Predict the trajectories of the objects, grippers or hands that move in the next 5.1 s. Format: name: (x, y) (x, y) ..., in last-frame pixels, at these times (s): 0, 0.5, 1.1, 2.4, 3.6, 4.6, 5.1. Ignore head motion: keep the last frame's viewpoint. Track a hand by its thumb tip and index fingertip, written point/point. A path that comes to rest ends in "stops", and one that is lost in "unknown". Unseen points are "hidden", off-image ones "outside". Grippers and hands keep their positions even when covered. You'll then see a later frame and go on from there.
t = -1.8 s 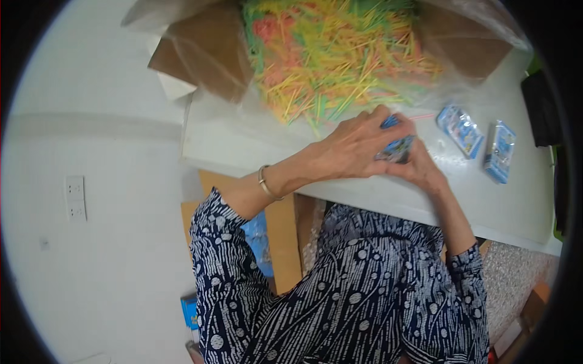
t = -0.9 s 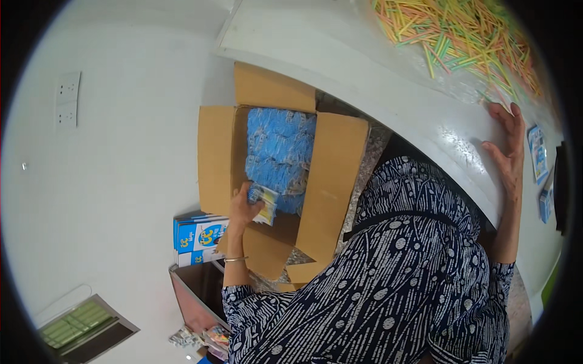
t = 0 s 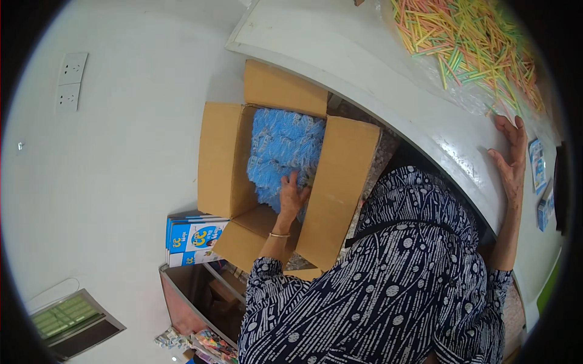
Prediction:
left hand: (307, 189)/(298, 172) (284, 187)/(281, 174) (415, 155)/(403, 149) (525, 191)/(526, 180) (507, 141)/(505, 137) (510, 114)/(509, 109) (505, 153)/(511, 142)
right hand: (492, 151)/(513, 114) (479, 154)/(510, 122) (545, 201)/(548, 206) (532, 206)/(533, 194) (506, 157)/(501, 166) (518, 152)/(522, 135) (507, 169)/(503, 165)

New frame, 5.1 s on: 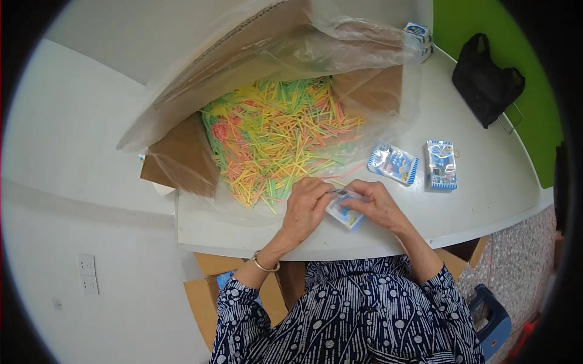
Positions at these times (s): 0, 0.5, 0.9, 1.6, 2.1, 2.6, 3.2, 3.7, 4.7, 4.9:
blue and white candy pouch: (346, 208) (339, 205) (342, 201) (343, 186) (347, 174) (346, 178) (343, 178) (337, 191) (338, 199) (338, 202)
bunch of colorful candy straws: hidden hidden hidden (264, 125) (286, 147) (291, 156) (294, 152) (295, 154) (307, 181) (309, 186)
left hand: (331, 197)/(330, 186) (310, 186)/(305, 174) (287, 170)/(282, 152) (268, 136)/(270, 133) (287, 139)/(294, 141) (300, 151)/(297, 149) (300, 147)/(299, 147) (282, 136)/(300, 141) (300, 170)/(311, 169) (302, 177)/(311, 174)
right hand: (346, 203)/(346, 201) (346, 202)/(348, 204) (349, 197)/(350, 201) (349, 185)/(347, 191) (353, 173)/(350, 180) (352, 176)/(348, 181) (348, 177)/(346, 183) (342, 187)/(339, 195) (343, 198)/(342, 199) (342, 200)/(341, 199)

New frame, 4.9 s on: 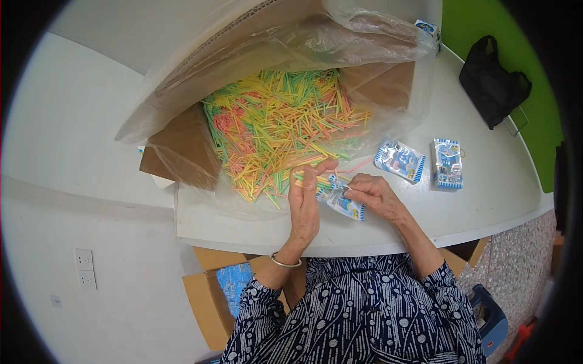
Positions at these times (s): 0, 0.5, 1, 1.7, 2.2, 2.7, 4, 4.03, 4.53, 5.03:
blue and white candy pouch: (343, 197) (343, 200) (354, 215) (380, 219) (370, 224) stops
bunch of colorful candy straws: (315, 181) (342, 202) (356, 218) (377, 220) (375, 225) stops
left hand: (309, 171)/(318, 168) (324, 186)/(323, 166) (354, 208)/(348, 192) (370, 205)/(364, 185) (329, 194)/(332, 182) (290, 180)/(288, 168) (287, 149)/(287, 145) (284, 146)/(285, 142) (331, 185)/(331, 173) (302, 163)/(303, 152)
right hand: (347, 196)/(346, 195) (347, 197)/(341, 188) (354, 220)/(359, 217) (388, 195)/(393, 176) (365, 166)/(361, 162) (363, 165)/(359, 161) (348, 153)/(347, 142) (345, 148)/(345, 139) (331, 119)/(335, 119) (335, 126)/(340, 125)

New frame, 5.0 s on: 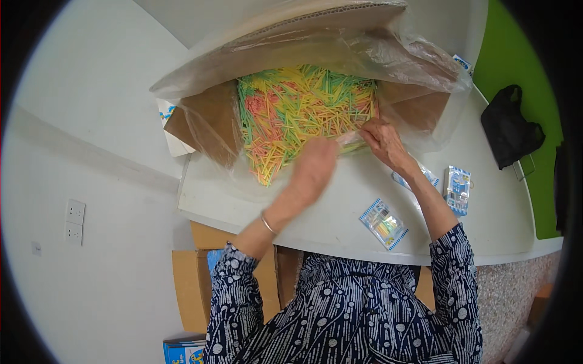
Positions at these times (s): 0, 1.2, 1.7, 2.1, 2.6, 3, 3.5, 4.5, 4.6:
left hand: (328, 159)/(332, 149) (254, 205)/(254, 200) (307, 167)/(308, 149) (310, 137)/(308, 118) (315, 157)/(316, 138) (311, 149)/(310, 131) (310, 143)/(308, 129) (315, 146)/(314, 132) (315, 146)/(313, 133)
right hand: (365, 133)/(369, 133) (337, 206)/(336, 191) (337, 220)/(333, 192) (336, 219)/(332, 192) (335, 220)/(332, 193) (334, 219)/(331, 193) (335, 223)/(333, 199) stops

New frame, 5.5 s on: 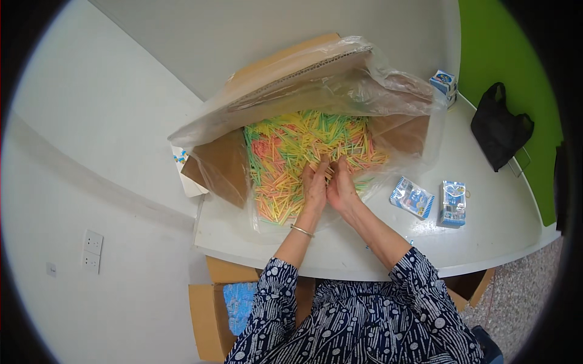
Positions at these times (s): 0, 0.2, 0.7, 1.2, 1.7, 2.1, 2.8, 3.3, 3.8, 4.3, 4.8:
blue and white candy pouch: (412, 197) (412, 197) (412, 197) (412, 197) (412, 197) (412, 197) (390, 209) (379, 217) (379, 218) (380, 223) (378, 224)
bunch of colorful candy straws: (325, 167) (328, 164) (313, 151) (321, 157) (326, 161) (343, 180) (347, 185) (355, 188) (358, 194) (360, 198) (364, 202)
left hand: (326, 158)/(326, 155) (326, 157)/(325, 155) (316, 147)/(319, 141) (327, 154)/(331, 152) (323, 152)/(330, 155) (329, 161)/(339, 168) (334, 164)/(344, 168) (347, 168)/(361, 174) (356, 181)/(367, 186) (362, 192)/(370, 194) (365, 195)/(370, 197)
right hand: (344, 154)/(327, 154) (344, 152)/(325, 155) (367, 150)/(352, 151) (427, 184)/(416, 179) (420, 190)/(424, 178) (414, 193)/(418, 185) (389, 207)/(393, 207) (382, 216)/(381, 216) (381, 216)/(382, 217) (381, 219)/(379, 220) (379, 220)/(377, 220)

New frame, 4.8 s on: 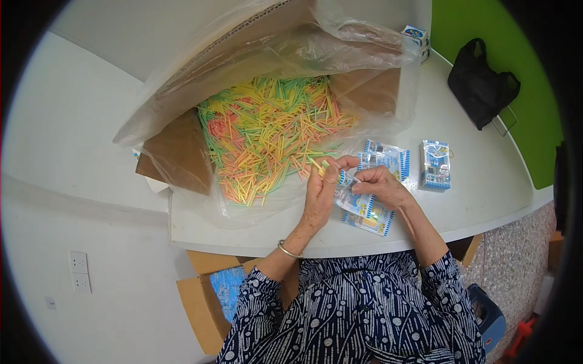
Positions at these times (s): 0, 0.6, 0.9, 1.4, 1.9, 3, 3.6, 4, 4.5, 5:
blue and white candy pouch: (353, 195) (350, 180) (349, 177) (360, 191) (363, 211) stops
blue and white candy pouch: (384, 157) (384, 157) (384, 157) (384, 157) (375, 168) (371, 169) (357, 186) (363, 165) (358, 168) (361, 158)
bunch of colorful candy straws: (331, 174) (352, 185) (352, 183) (360, 196) (365, 216) stops
left hand: (331, 165)/(339, 167) (347, 183)/(332, 152) (340, 178)/(339, 162) (354, 190)/(350, 167) (363, 204)/(357, 185) (362, 170)/(355, 157) (343, 177)/(341, 173) (292, 158)/(281, 145) (281, 143)/(279, 133) (274, 133)/(268, 129)
right hand: (353, 190)/(351, 190) (358, 175)/(351, 173) (356, 185)/(349, 177) (356, 199)/(355, 199) (375, 184)/(379, 175) (378, 170)/(378, 157) (360, 180)/(364, 182) (369, 163)/(372, 173) (366, 164)/(365, 171) (368, 157)/(365, 166)

